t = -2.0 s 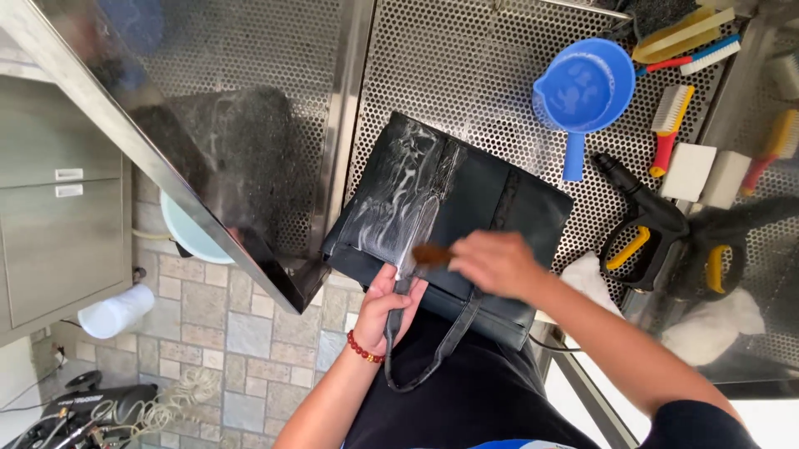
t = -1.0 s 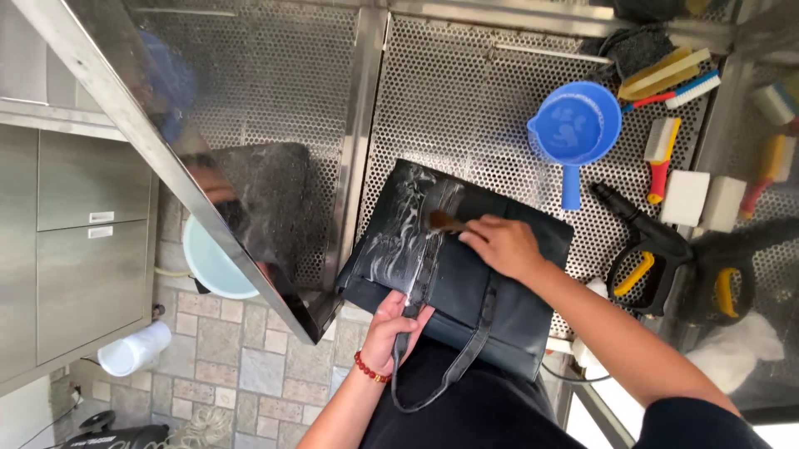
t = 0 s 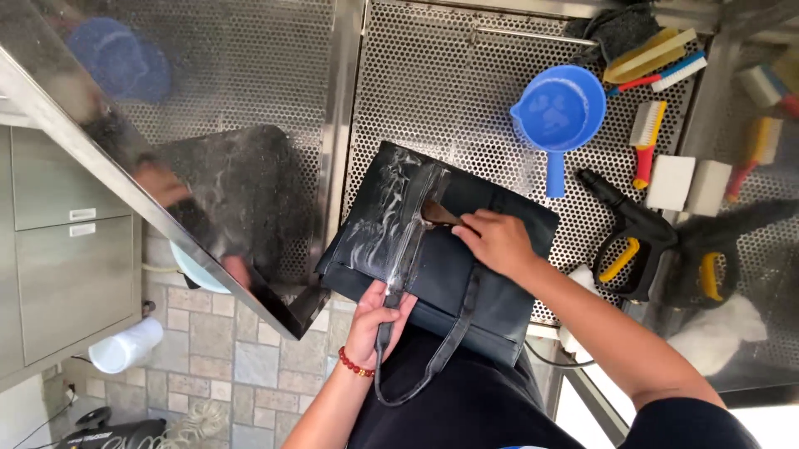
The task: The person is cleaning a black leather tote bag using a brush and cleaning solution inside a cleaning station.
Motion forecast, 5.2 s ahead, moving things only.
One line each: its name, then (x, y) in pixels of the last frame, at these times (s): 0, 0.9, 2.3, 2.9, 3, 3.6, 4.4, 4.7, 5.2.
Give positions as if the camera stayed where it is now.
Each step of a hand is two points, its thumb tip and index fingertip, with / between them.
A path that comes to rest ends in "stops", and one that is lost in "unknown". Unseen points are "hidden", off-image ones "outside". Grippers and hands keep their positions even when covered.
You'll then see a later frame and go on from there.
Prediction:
black leather tote bag: (441, 247) (448, 250) (435, 244) (424, 244) (425, 242) (434, 244) (444, 240) (444, 235) (451, 234)
brown wooden round-head brush: (449, 217) (445, 226) (428, 240) (462, 169) (471, 152) (471, 174) (427, 271) (429, 286) (437, 310)
left hand: (401, 317)/(403, 269) (402, 317)/(404, 268) (374, 311)/(374, 249) (376, 340)/(378, 251) (379, 342)/(379, 252) (392, 356)/(392, 261) (405, 373)/(414, 272) (411, 378)/(432, 281) (388, 367)/(437, 285)
right hand: (451, 241)/(459, 236) (454, 241)/(460, 238) (436, 236)/(446, 232) (458, 176)/(469, 166) (462, 166)/(474, 158) (473, 183)/(489, 172) (452, 271)/(455, 267) (448, 295)/(453, 280) (456, 317)/(467, 304)

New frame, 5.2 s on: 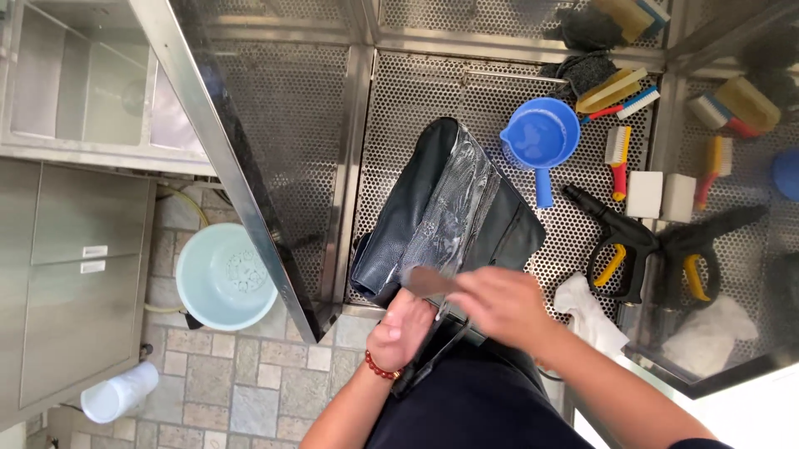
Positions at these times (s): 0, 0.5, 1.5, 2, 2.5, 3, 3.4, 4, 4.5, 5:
black leather tote bag: (447, 222) (453, 222) (455, 219) (452, 231) (451, 229) (492, 220) (495, 227) (438, 216) (434, 228) (442, 227)
brown wooden round-head brush: (439, 284) (440, 297) (473, 263) (470, 265) (545, 226) (544, 266) stops
white cloth: (587, 316) (587, 316) (587, 316) (587, 316) (587, 316) (638, 316) (630, 293) (472, 226) (460, 222) (494, 159)
left hand: (399, 339)/(438, 272) (408, 338)/(450, 278) (381, 302)/(424, 253) (377, 305)/(413, 252) (366, 316)/(394, 264) (431, 343)/(446, 258) (462, 348)/(460, 245) (419, 304)/(415, 233) (391, 300)/(410, 242) (385, 307)/(418, 243)
right hand: (456, 289)/(465, 277) (461, 302)/(474, 293) (473, 289)/(477, 280) (471, 277)/(479, 265) (538, 238)/(530, 242) (569, 305)/(604, 290) (595, 290)/(615, 271) (461, 243)/(459, 217) (451, 235)/(443, 220) (484, 188)/(486, 163)

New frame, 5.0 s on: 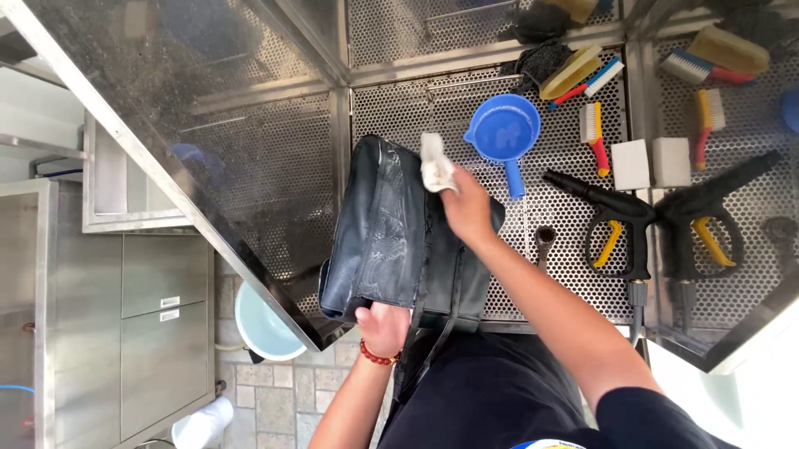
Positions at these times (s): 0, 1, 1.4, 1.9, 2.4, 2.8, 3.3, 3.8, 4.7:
black leather tote bag: (406, 234) (397, 235) (399, 237) (408, 242) (408, 228) (402, 217) (407, 222) (411, 212) (432, 216)
white cloth: (436, 165) (437, 206) (415, 217) (419, 206) (401, 249) (404, 249) (423, 279) (486, 293) (470, 326)
left hand: (355, 312)/(393, 252) (345, 311)/(385, 258) (357, 304)/(384, 261) (360, 320)/(390, 266) (340, 307)/(394, 255) (338, 304)/(395, 243) (351, 298)/(411, 249) (439, 267)/(475, 274) (444, 290)/(478, 284)
right hand: (451, 191)/(449, 168) (452, 208)/(466, 170) (425, 218)/(414, 215) (433, 218)/(427, 205) (418, 248)/(411, 243) (423, 268)/(413, 259) (442, 288)/(427, 283) (499, 294)/(486, 279) (478, 330)/(468, 311)

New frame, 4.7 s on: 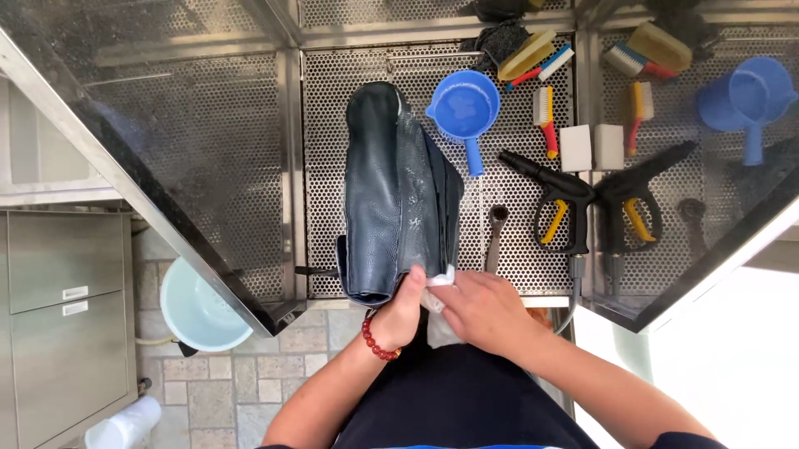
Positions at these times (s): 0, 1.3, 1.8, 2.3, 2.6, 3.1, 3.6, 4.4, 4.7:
black leather tote bag: (397, 193) (367, 216) (370, 198) (382, 197) (379, 198) (410, 206) (419, 234) (416, 234) (402, 236)
white cloth: (439, 303) (410, 165) (394, 184) (397, 234) (395, 239) (440, 273) (455, 112) (467, 160) (444, 139)
left hand: (412, 269)/(443, 262) (371, 314)/(390, 247) (373, 322)/(395, 239) (411, 349)/(424, 265) (407, 348)/(422, 266) (453, 356)/(450, 268) (480, 380)/(455, 284) (458, 375)/(444, 292) (444, 373)/(434, 290)
right hand: (447, 307)/(437, 289) (403, 175)/(398, 154) (397, 226)/(378, 208) (405, 255)/(390, 239) (403, 270)/(386, 256) (442, 307)/(423, 275) (453, 133)/(449, 111) (459, 183)/(450, 166) (438, 177)/(433, 147)

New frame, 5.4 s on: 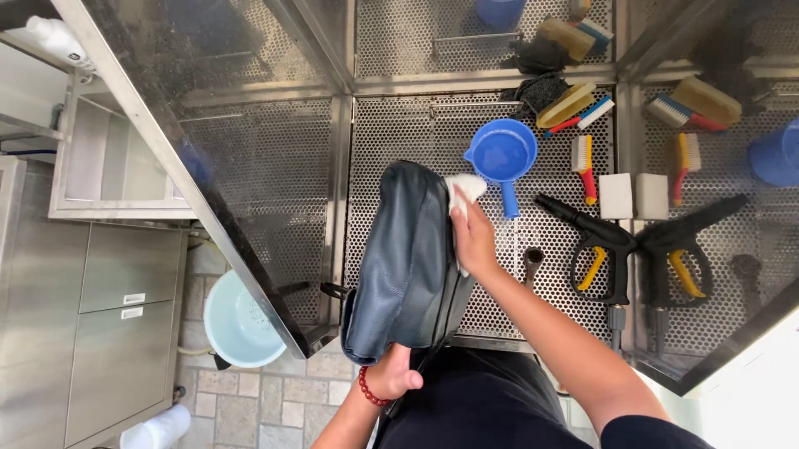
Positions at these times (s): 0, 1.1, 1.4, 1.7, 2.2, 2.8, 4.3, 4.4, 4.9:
black leather tote bag: (406, 262) (413, 248) (409, 253) (413, 262) (408, 244) (403, 237) (418, 255) (420, 254) (409, 257)
brown wooden round-head brush: (531, 266) (531, 266) (531, 266) (531, 266) (531, 266) (531, 266) (540, 273) (551, 262) (513, 147)
white cloth: (464, 192) (416, 303) (413, 258) (421, 162) (420, 329) (414, 299) (581, 301) stops
left hand: (417, 383)/(426, 308) (360, 345)/(405, 292) (346, 342)/(393, 274) (362, 352)/(405, 289) (331, 326)/(385, 277) (309, 291)/(361, 248) (361, 280)/(378, 268) (370, 289)/(388, 281) (391, 328)/(385, 304)
right hand: (455, 209)/(455, 187) (403, 332)/(389, 310) (408, 280)/(403, 249) (419, 184)/(413, 166) (415, 349)/(403, 330) (404, 328)/(390, 312) (537, 300)/(547, 296) (543, 294)/(549, 285) (525, 162)/(533, 148)

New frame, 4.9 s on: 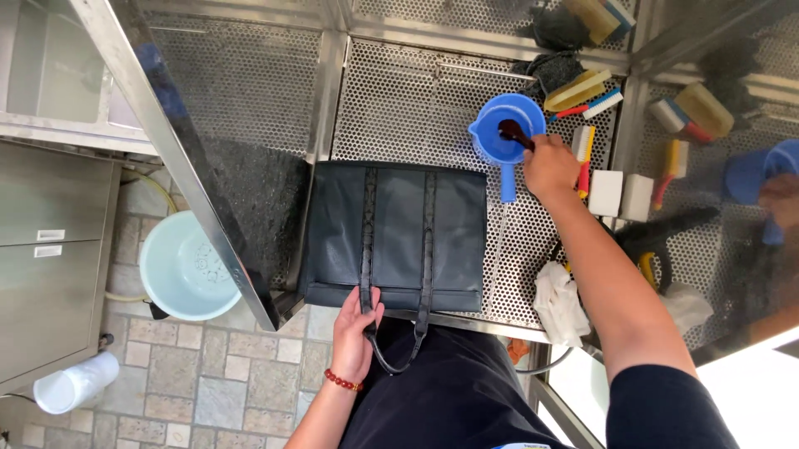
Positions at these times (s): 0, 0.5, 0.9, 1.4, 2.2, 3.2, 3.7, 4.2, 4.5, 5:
black leather tote bag: (396, 237) (394, 233) (389, 215) (391, 207) (394, 201) (388, 194) stops
brown wooden round-head brush: (519, 136) (518, 135) (550, 82) (526, 116) (518, 130) (337, 247) (341, 248) (336, 276) (336, 307) (342, 294)
left hand: (370, 311)/(364, 284) (370, 315)/(360, 277) (369, 315)/(350, 275) (362, 314)/(347, 265) (365, 299)/(347, 261) (361, 309)/(352, 259) (360, 313)/(352, 260) (313, 288)/(349, 257) (301, 284)/(348, 255) (301, 286)/(352, 256)
right hand: (527, 153)/(536, 139) (529, 148)/(534, 136) (554, 109)/(561, 91) (544, 137)/(553, 121) (535, 153)/(541, 148) (377, 257)/(380, 248) (379, 256)/(381, 249) (378, 287)/(379, 278) (383, 318)/(378, 306) (384, 306)/(382, 294)

